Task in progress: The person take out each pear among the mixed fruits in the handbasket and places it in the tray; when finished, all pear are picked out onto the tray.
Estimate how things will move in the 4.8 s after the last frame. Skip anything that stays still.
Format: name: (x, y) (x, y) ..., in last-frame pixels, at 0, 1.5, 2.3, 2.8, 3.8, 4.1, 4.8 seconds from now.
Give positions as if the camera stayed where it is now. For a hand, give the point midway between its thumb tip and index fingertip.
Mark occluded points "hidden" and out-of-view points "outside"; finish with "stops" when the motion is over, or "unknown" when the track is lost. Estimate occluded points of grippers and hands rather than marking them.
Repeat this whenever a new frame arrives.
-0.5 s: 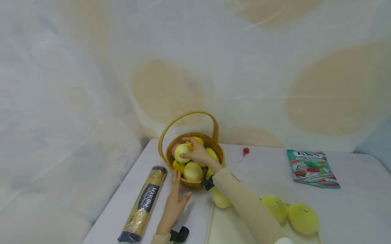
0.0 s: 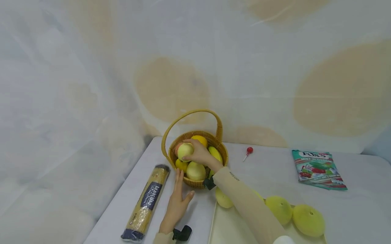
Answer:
pale yellow pear: (186, 152) (189, 153) (202, 168) (213, 193) (222, 223) (223, 223) (224, 220)
right hand: (184, 150) (185, 152) (202, 161) (211, 185) (221, 221) (223, 223) (228, 212)

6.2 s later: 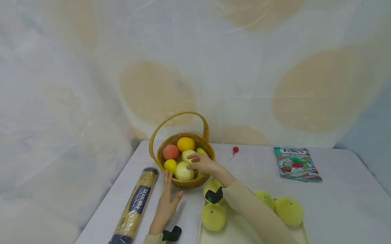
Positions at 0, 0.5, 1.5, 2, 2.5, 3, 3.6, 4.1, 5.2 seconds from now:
pale yellow pear: (185, 172) (185, 172) (183, 170) (185, 169) (193, 166) (200, 164) (206, 169) (217, 176) (224, 190)
right hand: (187, 162) (182, 163) (176, 170) (179, 163) (188, 157) (195, 155) (201, 160) (214, 167) (222, 181)

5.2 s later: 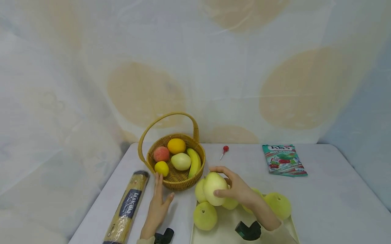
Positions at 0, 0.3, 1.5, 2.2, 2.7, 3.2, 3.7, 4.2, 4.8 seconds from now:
pale yellow pear: (215, 189) (222, 197) (227, 213) (228, 223) (228, 228) stops
right hand: (212, 181) (218, 189) (222, 210) (222, 215) (222, 195) (206, 179) (199, 162) (193, 154) (189, 151)

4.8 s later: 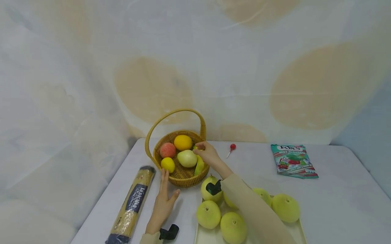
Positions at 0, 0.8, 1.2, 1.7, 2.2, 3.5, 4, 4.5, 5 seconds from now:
pale yellow pear: (187, 159) (187, 159) (188, 158) (187, 159) (183, 163) (189, 158) (193, 157) (205, 160) (219, 165)
right hand: (196, 148) (185, 149) (183, 151) (179, 153) (177, 163) (184, 150) (188, 149) (201, 152) (215, 157)

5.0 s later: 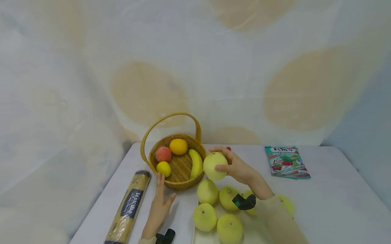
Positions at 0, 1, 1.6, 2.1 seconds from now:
pale yellow pear: (216, 166) (236, 172) (247, 182) (253, 191)
right hand: (212, 158) (234, 166) (246, 174) (250, 183)

